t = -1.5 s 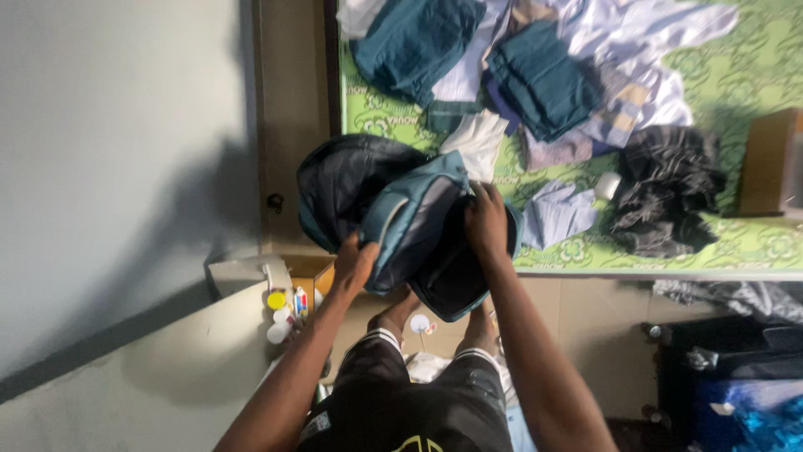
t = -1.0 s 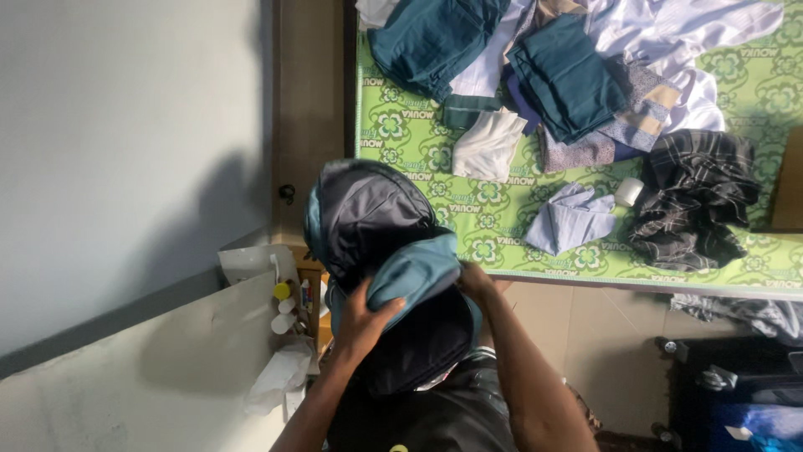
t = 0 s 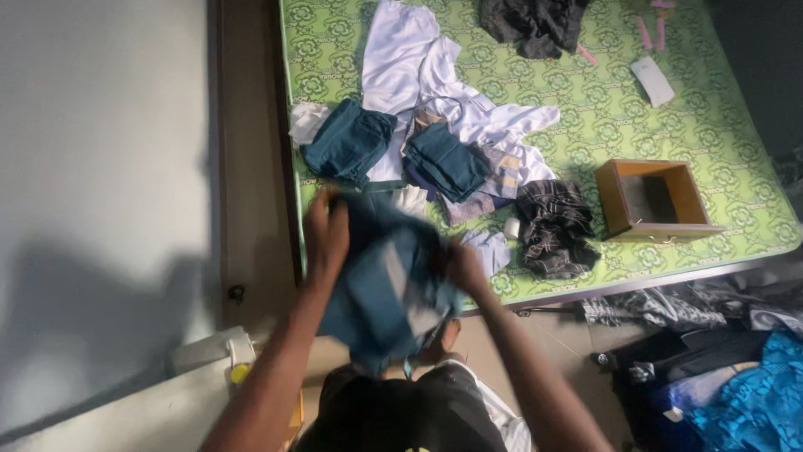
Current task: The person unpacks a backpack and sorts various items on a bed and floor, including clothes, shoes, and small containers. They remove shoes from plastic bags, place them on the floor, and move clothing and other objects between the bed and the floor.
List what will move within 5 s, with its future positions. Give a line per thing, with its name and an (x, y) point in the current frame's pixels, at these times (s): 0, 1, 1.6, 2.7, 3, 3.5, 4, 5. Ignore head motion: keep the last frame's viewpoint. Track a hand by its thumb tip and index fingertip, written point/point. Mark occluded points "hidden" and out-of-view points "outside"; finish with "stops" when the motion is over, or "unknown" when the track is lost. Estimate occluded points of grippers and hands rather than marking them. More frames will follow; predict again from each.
teal backpack: (386, 282) (514, 267) (683, 148) (654, 126) (654, 126) hidden hidden hidden
small jar with white lid: (241, 410) (241, 410) (241, 410) (241, 410) (241, 410) (241, 410) (241, 410) (341, 392)
left hand: (343, 200)/(344, 188) (483, 306)/(488, 299) (569, 148)/(577, 146) (542, 340)/(543, 339) (540, 392)/(532, 388) outside (310, 442)/(308, 436) (375, 439)/(371, 435)
right hand: (440, 259)/(443, 258) (575, 290)/(574, 283) outside (575, 287)/(567, 288) (531, 325)/(514, 323) (461, 422)/(446, 419) (268, 413)/(245, 410) (344, 432)/(329, 438)

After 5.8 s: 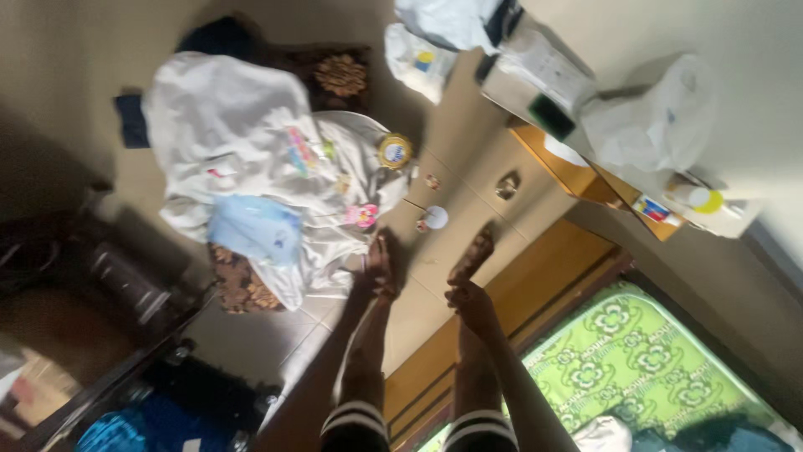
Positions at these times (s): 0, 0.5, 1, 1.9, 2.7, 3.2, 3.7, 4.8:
small jar with white lid: (507, 187) (507, 187) (438, 243) (436, 281) hidden hidden hidden hidden
small orange bottle with white cap: (694, 197) hidden hidden hidden (648, 204) (467, 235) (350, 231) (305, 200)
left hand: (385, 269)/(383, 266) (476, 216)/(478, 216) (430, 251)/(419, 246) (443, 278)/(445, 272) (633, 232)/(627, 224) (474, 239)/(469, 229) (342, 239)/(350, 233) (643, 258)/(635, 253)
right hand: (449, 294)/(448, 286) (494, 207)/(514, 194) (433, 254)/(430, 242) (459, 276)/(458, 265) (669, 210)/(684, 192) (514, 244)/(515, 232) (399, 256)/(406, 229) (676, 244)/(706, 239)

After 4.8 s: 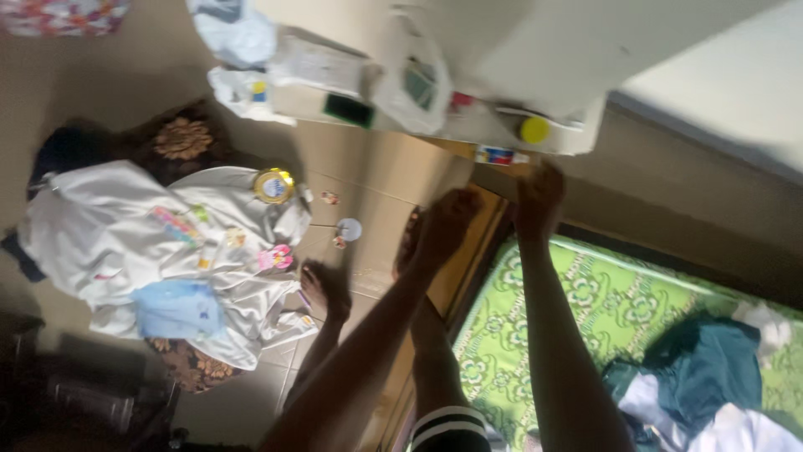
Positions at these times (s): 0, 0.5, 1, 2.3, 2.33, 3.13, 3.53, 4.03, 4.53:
jar with yellow lid: (532, 129) (465, 187) (256, 320) (160, 262) stops
small toothpaste tube: (501, 156) (501, 156) (501, 156) (482, 175) (477, 184) (176, 264) (99, 189) (37, 128) (37, 128)
white plastic bag with blue and yellow logo: (412, 75) (412, 75) (412, 75) (412, 75) (412, 75) (412, 75) (412, 75) (412, 75) (387, 128)
left hand: (478, 207)/(475, 203) (440, 198)/(436, 189) (229, 318)/(240, 311) (460, 204)/(460, 200) (455, 210)/(452, 204) (269, 340)/(277, 332) (194, 301)/(208, 293) (387, 229)/(388, 217) (372, 142)/(332, 129)
right hand: (520, 176)/(540, 161) (453, 185)/(469, 167) (242, 322)/(240, 292) (491, 169)/(506, 165) (481, 179)/(497, 174) (204, 292)/(210, 264) (244, 314)/(247, 291) (443, 191)/(451, 178) (416, 157)/(410, 138)

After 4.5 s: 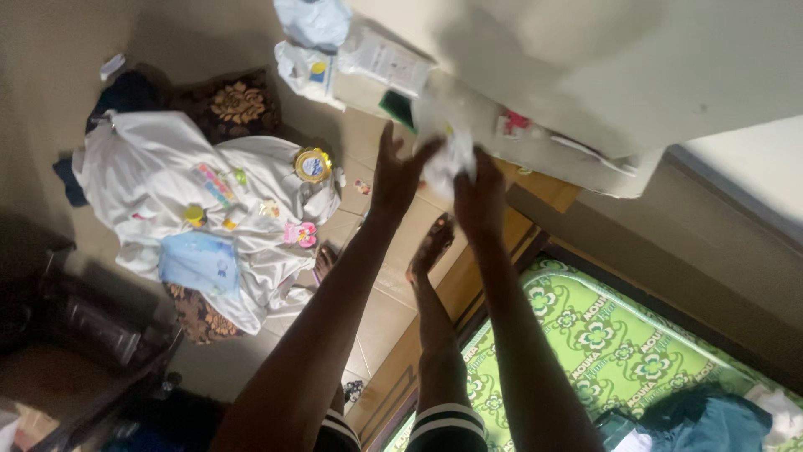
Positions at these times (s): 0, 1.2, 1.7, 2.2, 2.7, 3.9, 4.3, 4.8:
white plastic bag with blue and yellow logo: (444, 141) (281, 293) (279, 281) (261, 272) (210, 211) outside outside outside
left hand: (428, 152)/(390, 130) (212, 310)/(235, 289) (246, 288)/(256, 279) (184, 305)/(165, 299) (133, 289)/(143, 274) outside outside outside
right hand: (468, 176)/(465, 156) (262, 312)/(258, 304) (213, 265)/(212, 266) (218, 252)/(212, 263) (126, 213)/(147, 209) outside outside outside

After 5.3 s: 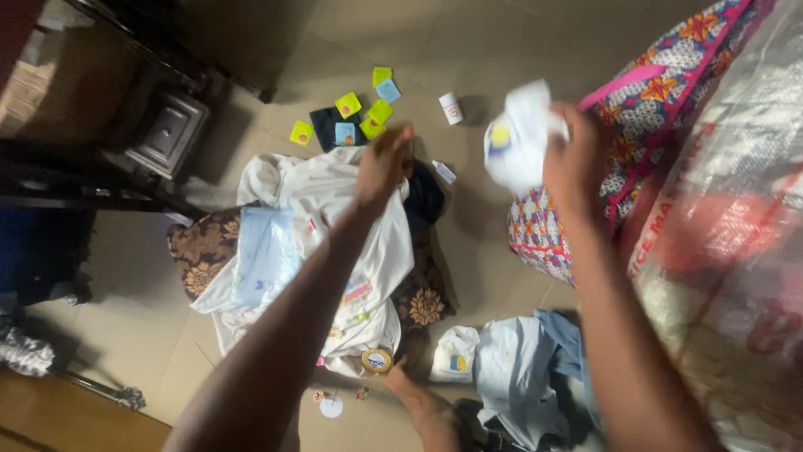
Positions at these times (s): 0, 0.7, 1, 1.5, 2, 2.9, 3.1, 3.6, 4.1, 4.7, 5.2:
white plastic bag with blue and yellow logo: (522, 136) (469, 177) stops
flat white packet: outside outside outside outside outside outside (320, 451) (349, 280) hidden hidden hidden
left hand: (409, 134)/(409, 147) (377, 268)/(381, 267) (333, 365)/(340, 357) outside outside outside (303, 437)/(309, 422) (223, 376)/(231, 365) (246, 350)/(251, 342) outside outside
right hand: (558, 139)/(557, 112) (409, 298)/(419, 275) (332, 388)/(350, 372) outside outside outside outside/(323, 451) (338, 279)/(347, 280) (299, 331)/(297, 336) outside outside

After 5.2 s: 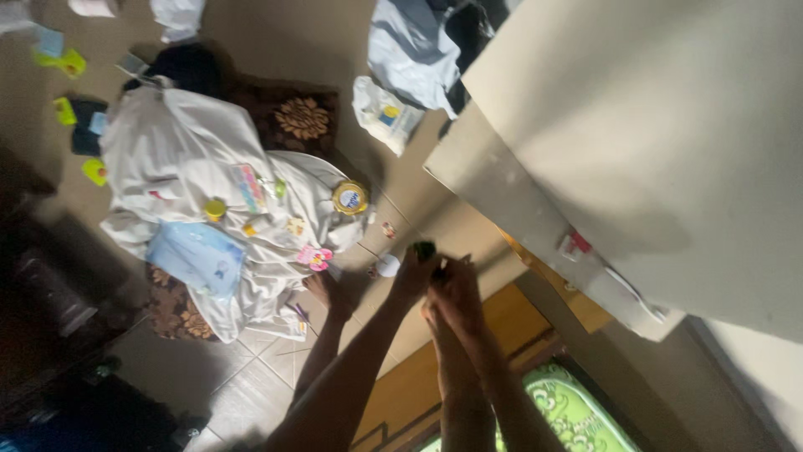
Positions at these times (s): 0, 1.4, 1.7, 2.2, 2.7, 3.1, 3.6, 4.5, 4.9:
green sponge: (425, 252) hidden hidden hidden hidden hidden hidden outside outside
light blue shirt bundled with dark cloth: (417, 53) (417, 53) (417, 53) (417, 53) (386, 39) (324, 101) (299, 143) (260, 193) (255, 175)
left hand: (439, 246)/(436, 243) (401, 260)/(408, 248) (347, 239)/(354, 227) (271, 202)/(288, 195) (353, 87)/(346, 98) (321, 82)/(328, 88) (218, 98)/(246, 104) (102, 242)/(140, 229) (140, 243)/(169, 237)
right hand: (421, 271)/(428, 271) (452, 308)/(452, 295) (456, 251)/(458, 233) (382, 75)/(395, 58) (385, 40)/(395, 35) (358, 79)/(344, 75) (300, 116)/(292, 120) (219, 181)/(223, 171) (183, 211)/(193, 195)

